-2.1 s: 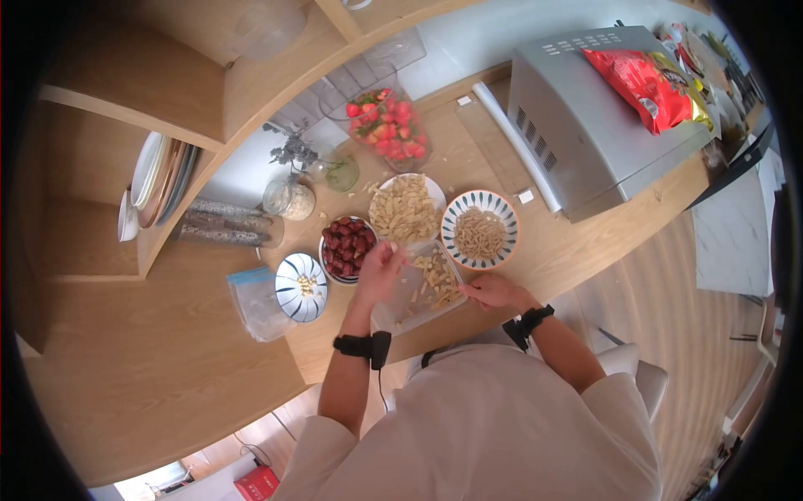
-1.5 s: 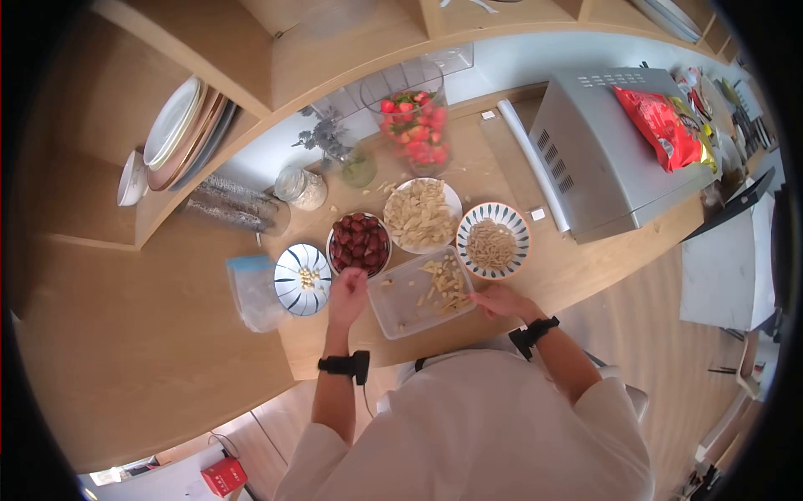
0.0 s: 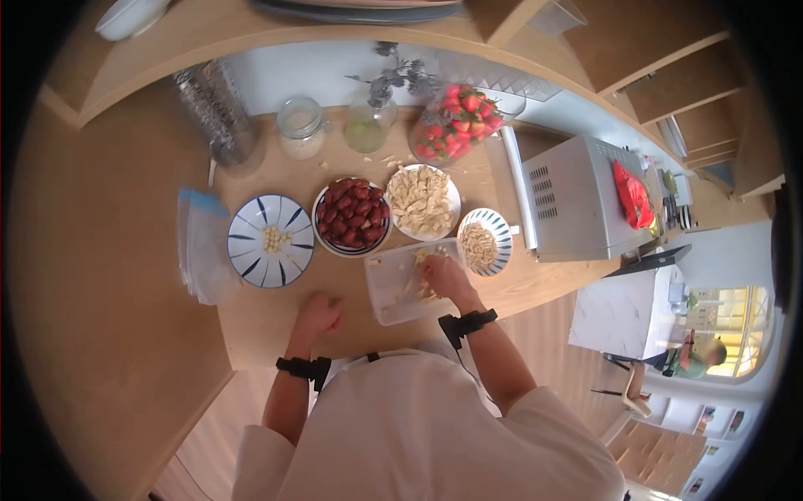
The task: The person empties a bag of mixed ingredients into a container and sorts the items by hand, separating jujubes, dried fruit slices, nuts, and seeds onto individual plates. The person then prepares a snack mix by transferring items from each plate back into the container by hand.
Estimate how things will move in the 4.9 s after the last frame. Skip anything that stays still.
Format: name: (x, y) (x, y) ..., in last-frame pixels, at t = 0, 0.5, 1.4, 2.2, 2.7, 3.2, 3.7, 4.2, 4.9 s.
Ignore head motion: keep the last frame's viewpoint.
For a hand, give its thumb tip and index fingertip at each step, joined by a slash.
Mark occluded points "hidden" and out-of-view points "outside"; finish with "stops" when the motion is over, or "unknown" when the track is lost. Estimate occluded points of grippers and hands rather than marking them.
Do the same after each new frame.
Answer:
pinch of pale dried slices: hidden (427, 272) (435, 188) hidden hidden hidden hidden hidden hidden
left hand: (343, 302)/(335, 324) (339, 303)/(332, 325) (299, 288)/(300, 299) stops
right hand: (421, 273)/(426, 272) (432, 274)/(429, 273) (440, 196)/(438, 188) (415, 282)/(426, 253) (415, 280)/(418, 269) (414, 284)/(419, 257) (405, 284)/(412, 257) (406, 280)/(410, 260) (418, 269)/(417, 264)

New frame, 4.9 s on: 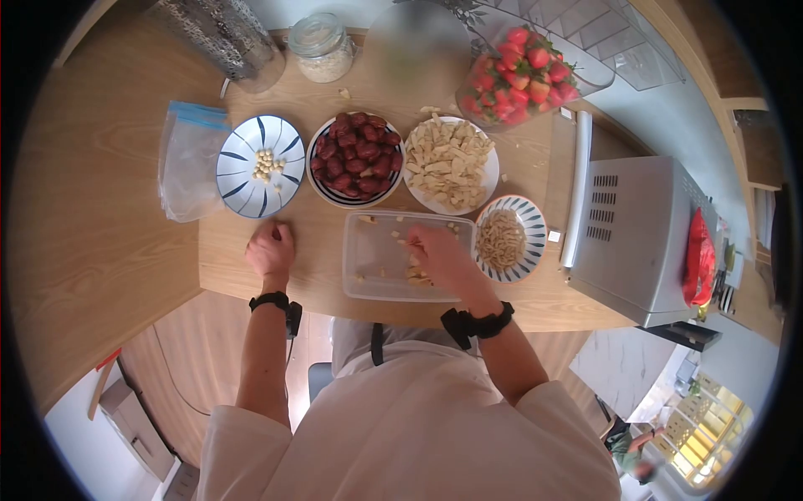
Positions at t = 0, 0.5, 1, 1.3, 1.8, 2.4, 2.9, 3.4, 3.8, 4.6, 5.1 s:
pinch of pale dried slices: (404, 242) (481, 149) hidden hidden hidden hidden hidden hidden hidden hidden hidden
pinch of pale dried slices: hidden hidden hidden hidden hidden hidden hidden (407, 241) (405, 241) (403, 238) (470, 191)
right hand: (412, 246)/(413, 239) (477, 153)/(481, 146) (430, 246)/(428, 229) (385, 259)/(376, 227) (415, 264)/(411, 246) (427, 261)/(420, 237) (424, 255)/(424, 234) (413, 259)/(416, 238) (411, 258)/(416, 237) (407, 246)/(410, 240) (464, 190)/(471, 182)

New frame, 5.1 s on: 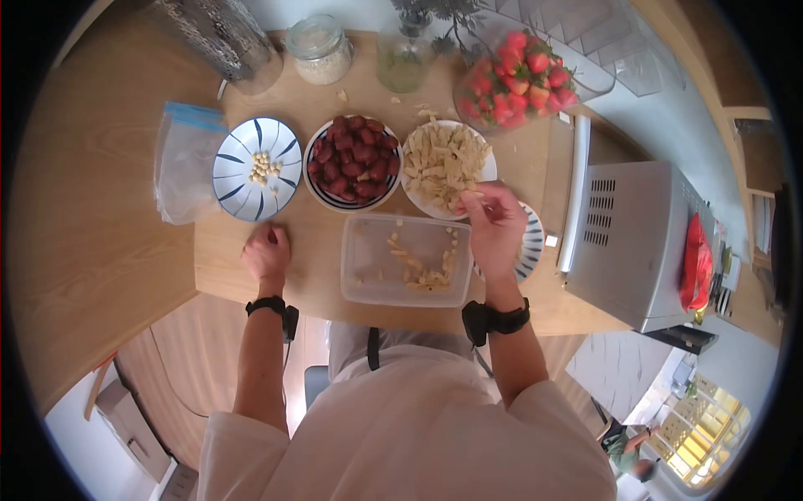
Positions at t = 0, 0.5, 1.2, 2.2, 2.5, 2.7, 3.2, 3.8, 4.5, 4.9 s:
pinch of pale dried slices: (468, 197) (459, 154) hidden hidden hidden hidden hidden hidden hidden hidden
pinch of pale dried slices: hidden hidden hidden (399, 253) (394, 245) (393, 244) (392, 246) (477, 179) (475, 163) hidden
right hand: (462, 196)/(469, 188) (467, 166)/(473, 152) (424, 268)/(427, 265) (407, 268)/(404, 243) (404, 253)/(398, 240) (405, 249)/(400, 240) (401, 253)/(402, 248) (468, 184)/(477, 183) (467, 161)/(477, 156) (426, 228)/(431, 221)

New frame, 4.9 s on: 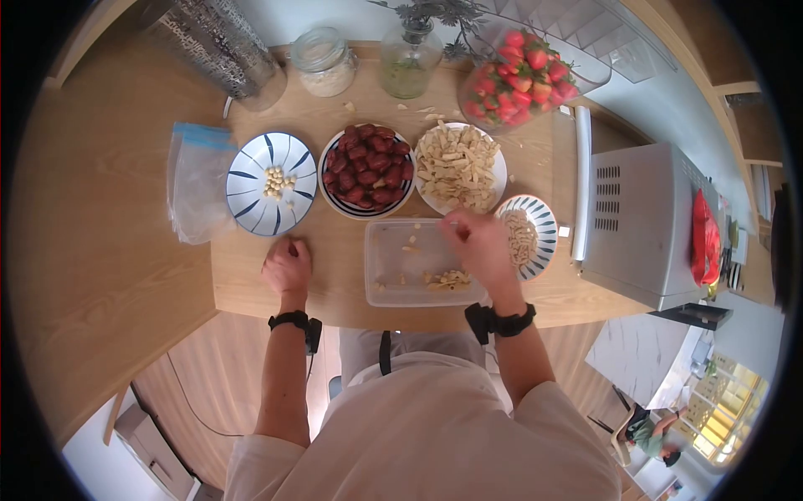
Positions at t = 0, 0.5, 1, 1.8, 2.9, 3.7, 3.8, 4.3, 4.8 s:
clear rectangular plastic container: (428, 262) (428, 262) (428, 262) (428, 262) (421, 261) (404, 261) stops
left hand: (293, 241)/(294, 253) (294, 241)/(294, 254) (293, 242)/(293, 252) (292, 241)/(293, 252) (329, 264)/(327, 270) (418, 284)/(433, 269) (420, 286)/(438, 273) (423, 282)/(435, 277) (424, 272)/(426, 268)
right hand: (446, 228)/(450, 221) (418, 259)/(414, 250) (416, 254)/(419, 243) (420, 256)/(417, 252) (473, 291)/(483, 274) (527, 270)/(544, 264) (524, 267)/(545, 261) (520, 263)/(548, 256) (516, 261)/(547, 255)

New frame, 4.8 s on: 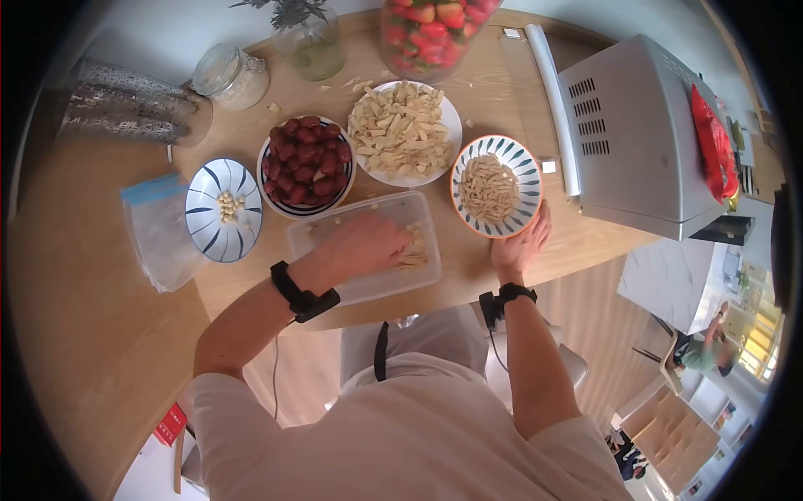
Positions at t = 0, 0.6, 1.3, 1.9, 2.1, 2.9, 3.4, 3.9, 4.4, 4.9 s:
pinch of pale dried slices: (409, 240) (419, 166) hidden hidden hidden hidden hidden hidden hidden hidden
pinch of pale dried slices: hidden hidden hidden hidden hidden hidden (402, 200) (411, 117) (404, 106) hidden
left hand: (392, 255)/(393, 250) (420, 181)/(409, 175) (394, 256)/(397, 240) (409, 265)/(405, 254) (412, 261)/(408, 256) (408, 250)/(400, 248) (404, 205)/(398, 199) (410, 132)/(402, 127) (406, 116)/(396, 114) (400, 160)/(390, 153)

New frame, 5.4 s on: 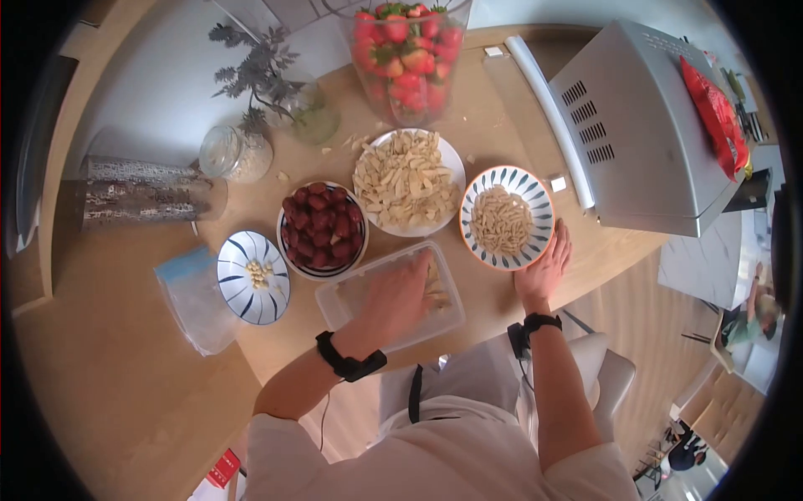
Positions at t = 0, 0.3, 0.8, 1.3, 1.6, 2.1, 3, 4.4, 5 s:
pinch of pale dried slices: hidden hidden (441, 284) (442, 284) (437, 285) (407, 217) hidden hidden hidden
left hand: (429, 301)/(424, 264) (433, 298)/(428, 260) (431, 288)/(432, 269) (432, 289)/(431, 278) (429, 291)/(425, 286) (408, 232)/(399, 229) (429, 290)/(422, 280) (429, 284)/(430, 273) (436, 286)/(427, 276)

